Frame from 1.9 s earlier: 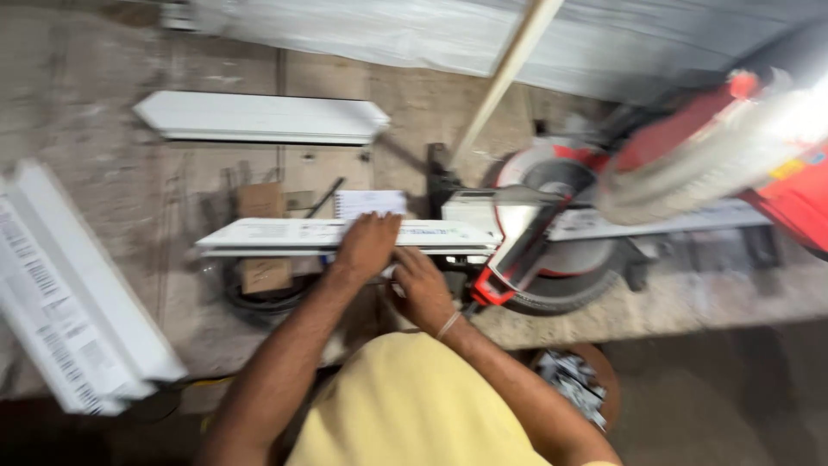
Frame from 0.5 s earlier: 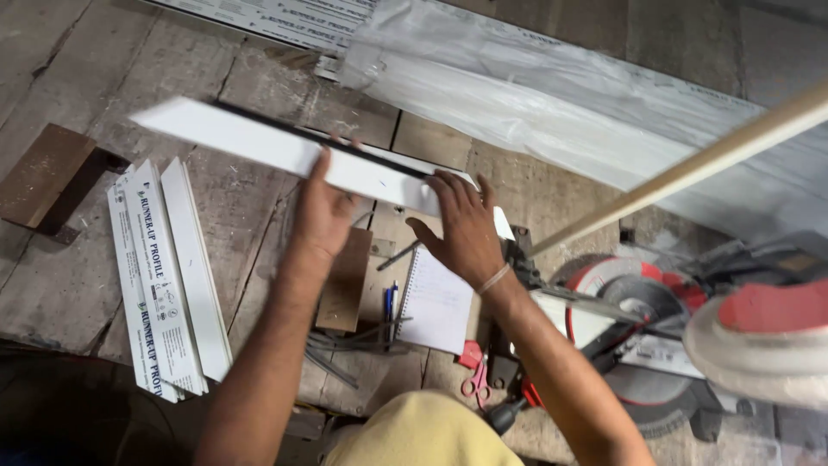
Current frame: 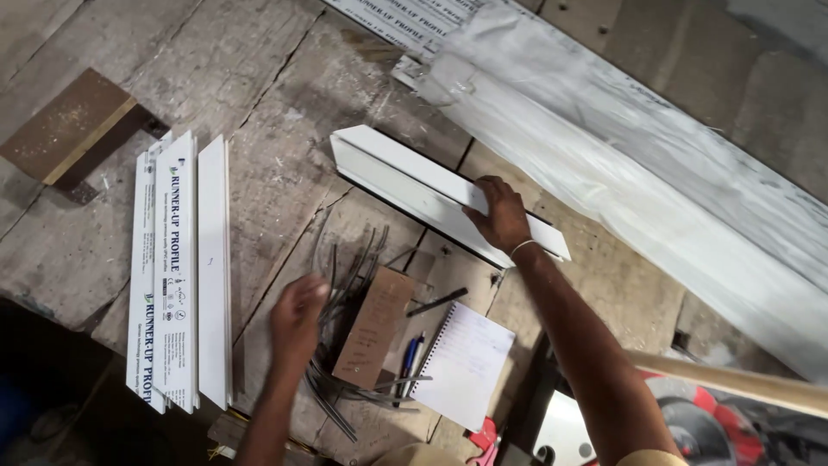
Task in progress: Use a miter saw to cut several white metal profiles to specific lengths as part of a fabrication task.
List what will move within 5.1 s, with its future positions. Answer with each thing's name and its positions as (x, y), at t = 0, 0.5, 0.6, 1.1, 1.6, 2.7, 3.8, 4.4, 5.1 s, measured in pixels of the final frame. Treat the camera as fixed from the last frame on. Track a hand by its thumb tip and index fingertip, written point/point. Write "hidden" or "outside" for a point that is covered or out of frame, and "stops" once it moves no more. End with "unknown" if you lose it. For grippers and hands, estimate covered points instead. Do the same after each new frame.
white mitered profile: (449, 185) (441, 189) (442, 189) (465, 194) stops
white mitered profile: (213, 272) (213, 272) (213, 272) (234, 258) (286, 276) outside stops
round red tape measure: (484, 434) (484, 434) (484, 434) (484, 434) (484, 434) (484, 434) (484, 434) (485, 425) (487, 414)
left hand: (323, 290)/(314, 277) (248, 332)/(214, 313) (247, 333)/(215, 312) (252, 327)/(218, 307) (304, 363)/(304, 338) outside outside (513, 460)/(537, 446) (493, 435)/(493, 402)
right hand: (466, 211)/(477, 182) (455, 210)/(467, 185) (454, 210)/(467, 184) (471, 294)/(487, 281) (439, 409)/(435, 388) outside outside outside outside

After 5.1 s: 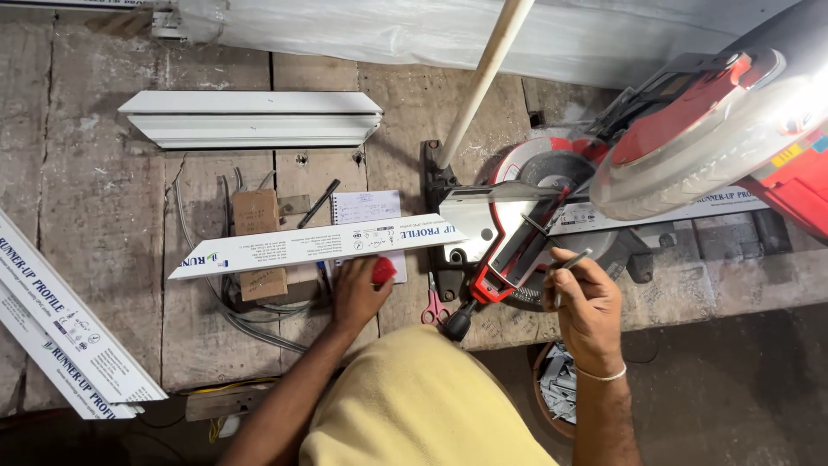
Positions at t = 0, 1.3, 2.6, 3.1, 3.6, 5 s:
white mitered profile: (318, 245) (332, 235) (345, 235) (332, 234) (322, 234) (323, 243)
gray rubber gasket strip: (550, 268) (585, 272) (590, 269) (569, 236) (511, 263) (439, 258)
left hand: (388, 279)/(375, 255) (377, 261)/(386, 222) (381, 265)/(384, 224) (380, 260)/(385, 224) (386, 257)/(388, 225) (385, 252)/(391, 225)
right hand: (565, 274)/(560, 253) (486, 257)/(483, 255) (487, 265)/(484, 244) (471, 268)/(471, 251) (390, 275)/(396, 262) (388, 300)/(391, 283)

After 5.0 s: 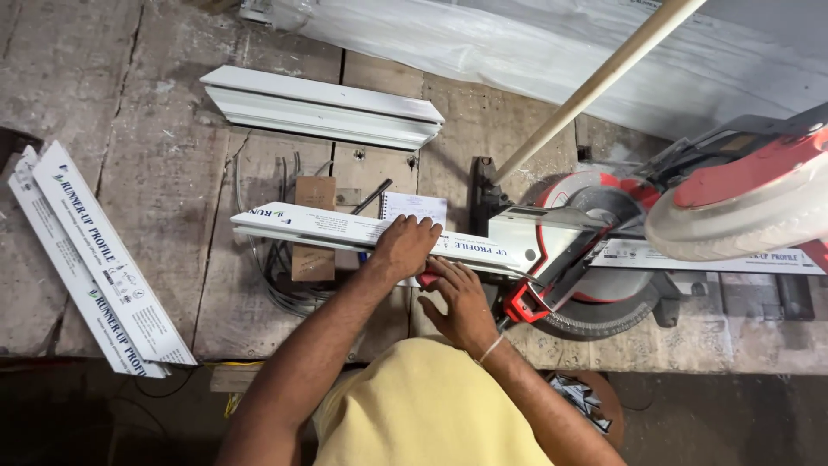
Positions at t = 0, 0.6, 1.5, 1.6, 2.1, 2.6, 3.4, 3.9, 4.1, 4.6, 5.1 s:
white mitered profile: (382, 238) (371, 238) (381, 241) (382, 239) (362, 236) (369, 235) (483, 164) (387, 244) stops
gray rubber gasket strip: (472, 268) (435, 259) (364, 250) (362, 251) (351, 250) (351, 250) hidden hidden hidden hidden hidden
gray rubber gasket strip: hidden hidden hidden hidden hidden hidden hidden hidden hidden (409, 302) (502, 315)
left hand: (417, 255)/(428, 228) (416, 264)/(424, 227) (423, 264)/(429, 231) (425, 265)/(428, 231) (415, 267)/(423, 230) (416, 265)/(425, 230) (457, 204)/(432, 141) (352, 231)/(363, 228) (365, 248)/(373, 250) (394, 321)/(391, 310) (482, 345)/(477, 332)
right hand: (422, 302)/(427, 286) (425, 292)/(438, 281) (432, 294)/(443, 287) (434, 294)/(444, 287) (430, 288)/(441, 278) (439, 281)/(448, 273) (443, 310)/(451, 304) (397, 309)/(384, 291) (383, 301)/(376, 293) (431, 297)/(432, 289) (535, 303)/(520, 291)

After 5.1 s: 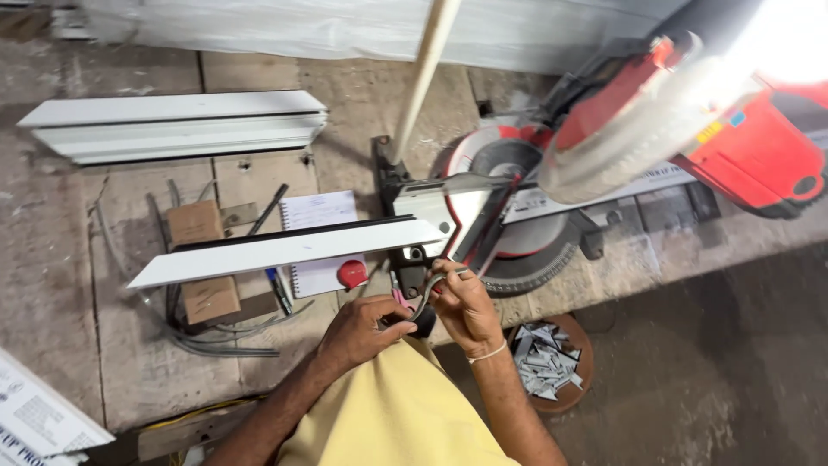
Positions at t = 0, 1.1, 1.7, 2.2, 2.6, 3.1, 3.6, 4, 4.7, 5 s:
gray rubber gasket strip: (426, 295) (425, 286) (427, 287) (428, 286) (427, 286) (425, 284) (431, 287) (487, 246) (476, 242) (446, 233)
left hand: (412, 330)/(407, 318) (343, 257)/(337, 220) (345, 258)/(339, 218) (344, 257)/(339, 218) (344, 256)/(337, 218) (344, 255)/(339, 218) (341, 255)/(336, 227) stops
right hand: (453, 275)/(439, 267) (454, 233)/(458, 229) (450, 233)/(452, 228) (452, 232)/(451, 226) (453, 237)/(447, 229) (458, 236)/(449, 219) (446, 249)/(447, 234) (431, 255)/(436, 241) (389, 279)/(399, 269) (378, 280)/(391, 271)

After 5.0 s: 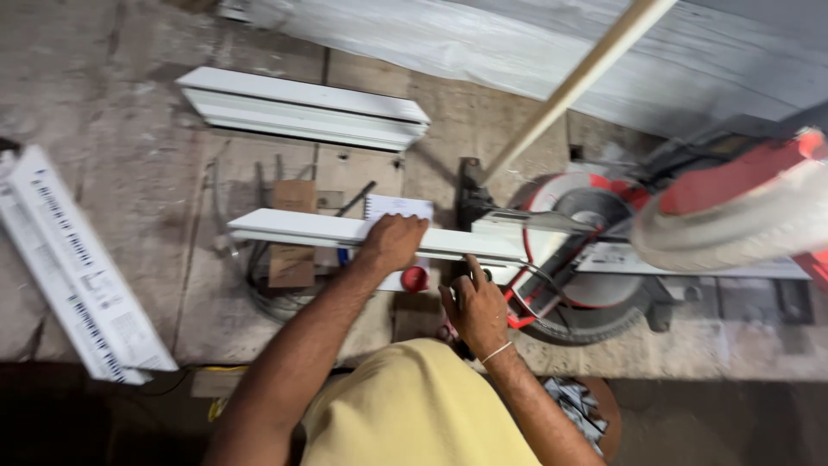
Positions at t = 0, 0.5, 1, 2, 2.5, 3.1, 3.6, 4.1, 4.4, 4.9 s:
white mitered profile: (375, 236) (383, 238) (385, 239) (382, 239) (387, 237) (365, 239) (367, 240) (374, 233) (443, 198) (172, 40)
gray rubber gasket strip: (517, 264) (478, 260) (428, 254) (421, 256) (386, 249) (354, 248) (354, 248) hidden hidden hidden
left hand: (411, 257)/(416, 229) (412, 254)/(418, 231) (411, 246)/(418, 232) (409, 254)/(415, 231) (412, 248)/(419, 229) (410, 253)/(414, 234) (406, 262)/(409, 232) (408, 253)/(415, 226) (431, 208)/(438, 171) (295, 108)/(264, 63)
right hand: (442, 291)/(457, 286) (459, 291)/(472, 288) (420, 288)/(434, 286) (434, 290)/(446, 289) (426, 288)/(439, 287) (425, 288)/(440, 290) (430, 286)/(445, 292) (430, 306)/(438, 304) (434, 308)/(442, 304) (432, 245)/(447, 229)

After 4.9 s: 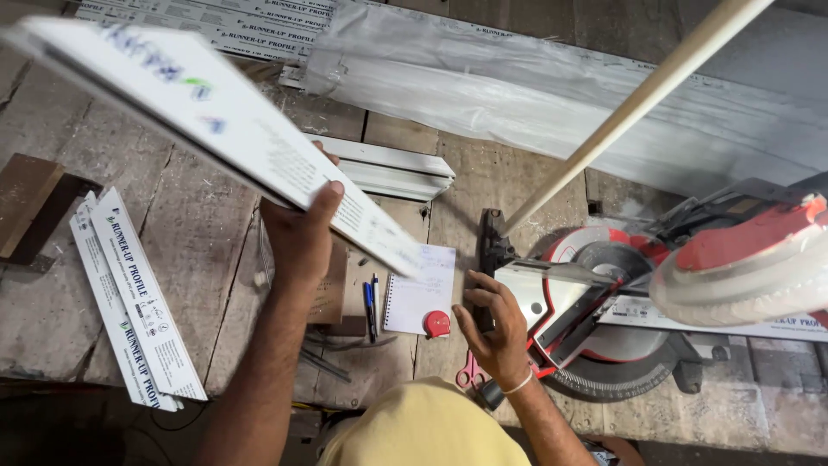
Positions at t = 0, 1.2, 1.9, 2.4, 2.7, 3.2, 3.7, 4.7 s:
white mitered profile: (239, 136) (322, 179) (328, 186) (326, 178) (326, 178) (335, 173) stops
gray rubber gasket strip: (255, 281) (255, 281) hidden hidden hidden (247, 288) (326, 295) (531, 314)
left hand: (337, 189)/(312, 149) (301, 158)/(279, 178) (206, 149)/(213, 145) (208, 139)/(215, 143) (209, 139)/(216, 143) (229, 277)/(228, 280) (367, 337)/(365, 327) (178, 316)/(177, 315)
right hand: (455, 308)/(469, 294) (414, 206)/(419, 205) (414, 194)/(445, 186) (403, 190)/(447, 180) (403, 187)/(445, 178) (401, 275)/(425, 247) (408, 312)/(396, 298) (508, 334)/(486, 324)

